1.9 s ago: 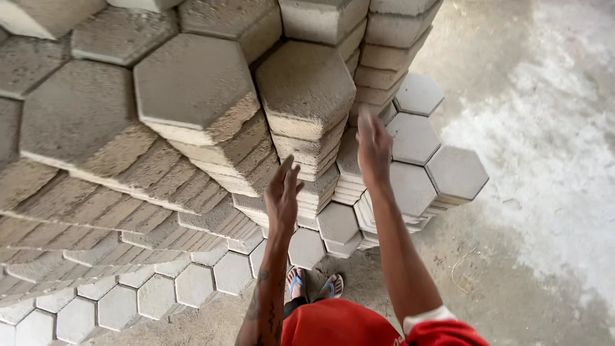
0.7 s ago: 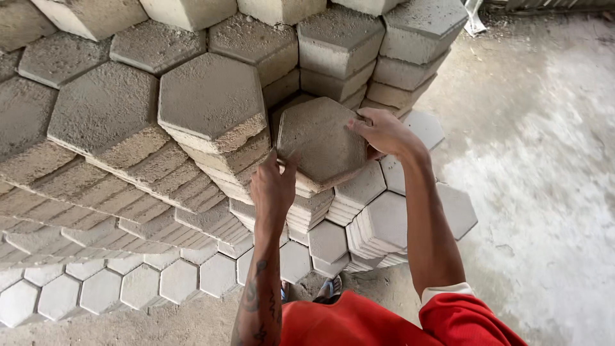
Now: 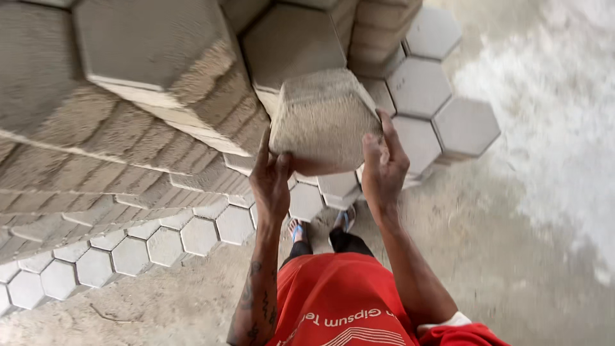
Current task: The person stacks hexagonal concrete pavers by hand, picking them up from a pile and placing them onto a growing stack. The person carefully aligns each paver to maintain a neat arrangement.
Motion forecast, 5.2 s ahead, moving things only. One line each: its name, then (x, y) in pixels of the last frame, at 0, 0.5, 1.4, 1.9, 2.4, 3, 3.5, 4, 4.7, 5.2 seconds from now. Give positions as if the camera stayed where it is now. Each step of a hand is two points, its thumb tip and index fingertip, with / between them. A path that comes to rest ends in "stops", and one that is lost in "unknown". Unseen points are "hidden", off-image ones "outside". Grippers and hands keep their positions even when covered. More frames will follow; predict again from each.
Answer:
hexagonal concrete paver: (324, 123) (336, 211) (336, 183) (338, 178) (338, 173) stops
hexagonal concrete paver: (293, 43) (293, 43) (293, 43) (293, 43) (293, 43) (293, 43) (305, 91) (307, 98) (337, 185) (344, 174)
left hand: (282, 157)/(265, 135) (318, 212)/(309, 199) (321, 185)/(321, 186) (318, 179)/(319, 180) (316, 176)/(314, 184) (271, 120)/(264, 111) (280, 114)/(263, 107) (279, 125)/(264, 121) (309, 189)/(305, 183) (324, 175)/(321, 169)
right hand: (372, 134)/(380, 110) (356, 210)/(362, 204) (348, 190)/(351, 188) (353, 182)/(349, 185) (345, 186)/(349, 189) (344, 62)/(339, 57) (355, 116)/(351, 139) (330, 73)/(342, 54) (356, 190)/(364, 185) (357, 176)/(364, 175)

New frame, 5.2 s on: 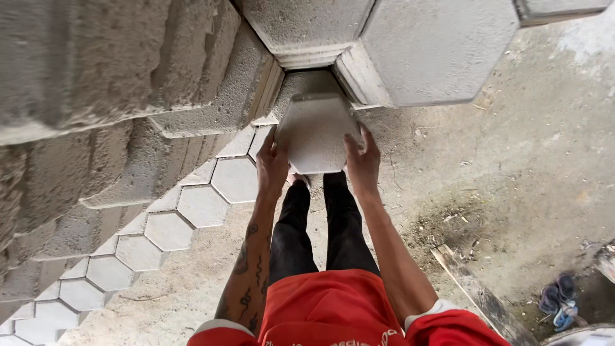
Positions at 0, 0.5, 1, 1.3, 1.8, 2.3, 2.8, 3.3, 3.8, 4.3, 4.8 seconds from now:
hexagonal concrete paver: (318, 134) (313, 114) (312, 107) (313, 108) (307, 130) (307, 130) (307, 130) (307, 130) (307, 130) hidden hidden
hexagonal concrete paver: hidden hidden hidden hidden hidden hidden hidden outside (312, 206) (320, 140) (314, 114)
left hand: (283, 142)/(276, 126) (281, 136)/(287, 134) (279, 128)/(283, 127) (277, 126)/(275, 118) (264, 142)/(269, 140) outside unknown
right hand: (344, 133)/(356, 120) (340, 129)/(346, 123) (346, 120)/(343, 117) (338, 140)/(341, 138) (308, 159)/(327, 133) unknown

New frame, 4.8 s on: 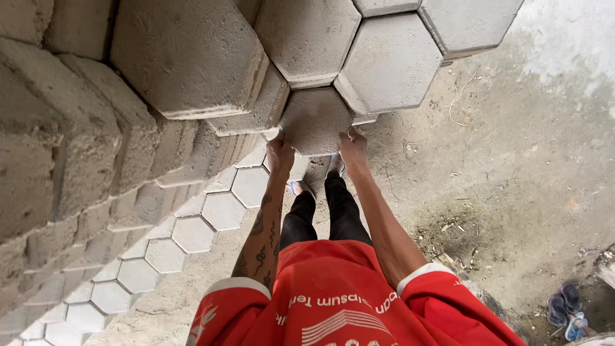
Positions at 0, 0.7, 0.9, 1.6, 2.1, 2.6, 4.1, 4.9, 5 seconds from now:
hexagonal concrete paver: (315, 121) (313, 120) (309, 134) (309, 134) (309, 134) (309, 134) hidden hidden hidden
hexagonal concrete paver: (187, 56) (187, 56) (187, 56) (201, 95) (192, 99) (210, 106) (321, 125) stops
left hand: (286, 141)/(287, 131) (285, 138)/(274, 134) (265, 144)/(267, 136) (186, 152)/(175, 135) (154, 173)/(168, 138) (210, 162)/(223, 161) (293, 145)/(283, 138) stops
right hand: (339, 133)/(347, 128) (335, 148)/(347, 139) (312, 140)/(326, 121) (242, 164)/(260, 141) (180, 59)/(209, 106) (229, 43)/(240, 63) (356, 139)/(354, 146) (352, 143)/(358, 141) (348, 143)/(349, 131)

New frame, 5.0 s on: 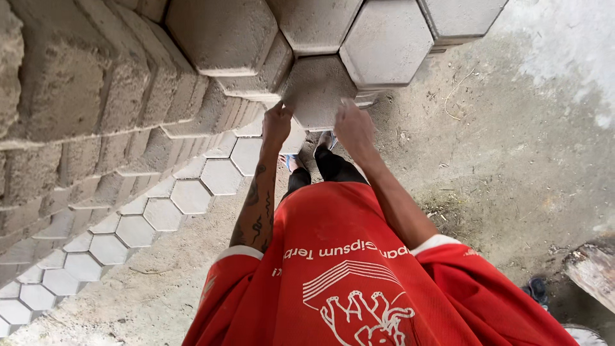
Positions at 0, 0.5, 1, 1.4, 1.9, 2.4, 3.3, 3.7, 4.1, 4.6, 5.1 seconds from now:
hexagonal concrete paver: (319, 91) (300, 102) (300, 102) (300, 102) (300, 102) hidden hidden hidden hidden hidden hidden
hexagonal concrete paver: (222, 27) (222, 27) (213, 16) (221, 33) (244, 66) (273, 87) (319, 101) (321, 87) stops
left hand: (291, 109)/(284, 102) (275, 110)/(274, 104) (212, 90)/(209, 78) (226, 80)/(213, 70) (219, 98)/(199, 89) (244, 107)/(227, 99) (322, 146)/(314, 110) (319, 127)/(311, 99) (320, 124)/(309, 96) (316, 134)/(308, 106) (297, 139)/(298, 116)
right hand: (340, 111)/(342, 101) (332, 108)/(326, 106) (251, 9)/outside (267, 12)/outside (284, 53)/(296, 48) (299, 85)/(309, 65) (333, 143)/(344, 111) (326, 126)/(328, 97) (327, 125)/(328, 96) (331, 133)/(344, 107) (333, 136)/(345, 106)

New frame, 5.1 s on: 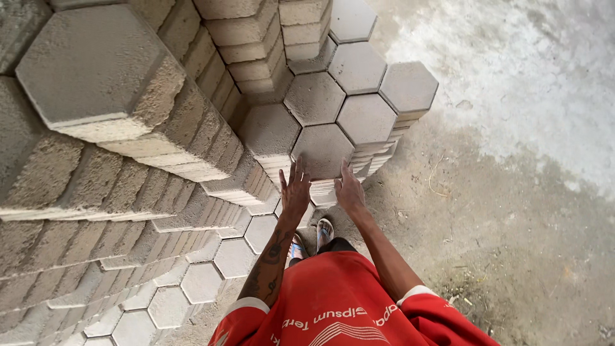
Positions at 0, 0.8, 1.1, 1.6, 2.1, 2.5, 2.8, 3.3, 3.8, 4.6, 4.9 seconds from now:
hexagonal concrete paver: (91, 65) (91, 65) (91, 65) (71, 66) (102, 91) (101, 94) (108, 92) (138, 117) (244, 194) (286, 200) (287, 199)
left hand: (309, 185)/(309, 165) (297, 194)/(283, 183) (226, 174)/(216, 158) (107, 153)/(54, 136) (91, 140)/(67, 143) (72, 145)/(64, 145) (62, 144)/(66, 144) (78, 177)/(54, 153) (203, 225)/(193, 209) (271, 208)/(265, 202) (272, 214)/(271, 210)
right hand: (336, 181)/(342, 158) (329, 188)/(332, 169) (290, 164)/(288, 147) (124, 47)/(136, 27) (180, 76)/(196, 106) (146, 65)/(180, 99) (87, 57)/(114, 29) (157, 110)/(177, 66) (272, 208)/(288, 181) (296, 204)/(304, 194) (298, 206)/(303, 201)

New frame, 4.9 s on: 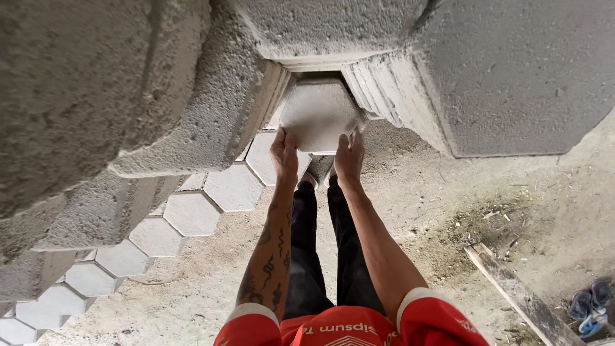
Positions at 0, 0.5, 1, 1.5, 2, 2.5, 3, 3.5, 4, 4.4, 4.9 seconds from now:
hexagonal concrete paver: (320, 115) (317, 110) (315, 99) (315, 99) (315, 99) (315, 99) (315, 99) (315, 99) (315, 99) hidden hidden
hexagonal concrete paver: hidden hidden hidden hidden hidden hidden hidden outside (325, 169) (315, 134) (314, 114)
left hand: (290, 137)/(288, 128) (291, 129)/(291, 120) (296, 195)/(295, 186) unknown
right hand: (343, 137)/(351, 123) (346, 134)/(345, 142) (336, 209)/(343, 192) unknown

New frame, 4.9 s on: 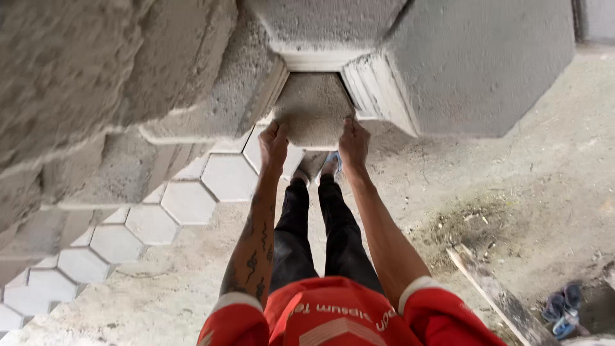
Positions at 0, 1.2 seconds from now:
hexagonal concrete paver: (313, 110) (321, 227)
left hand: (284, 129)/(289, 133) (309, 258)/(307, 245)
right hand: (349, 123)/(342, 122) (349, 285)/(348, 253)

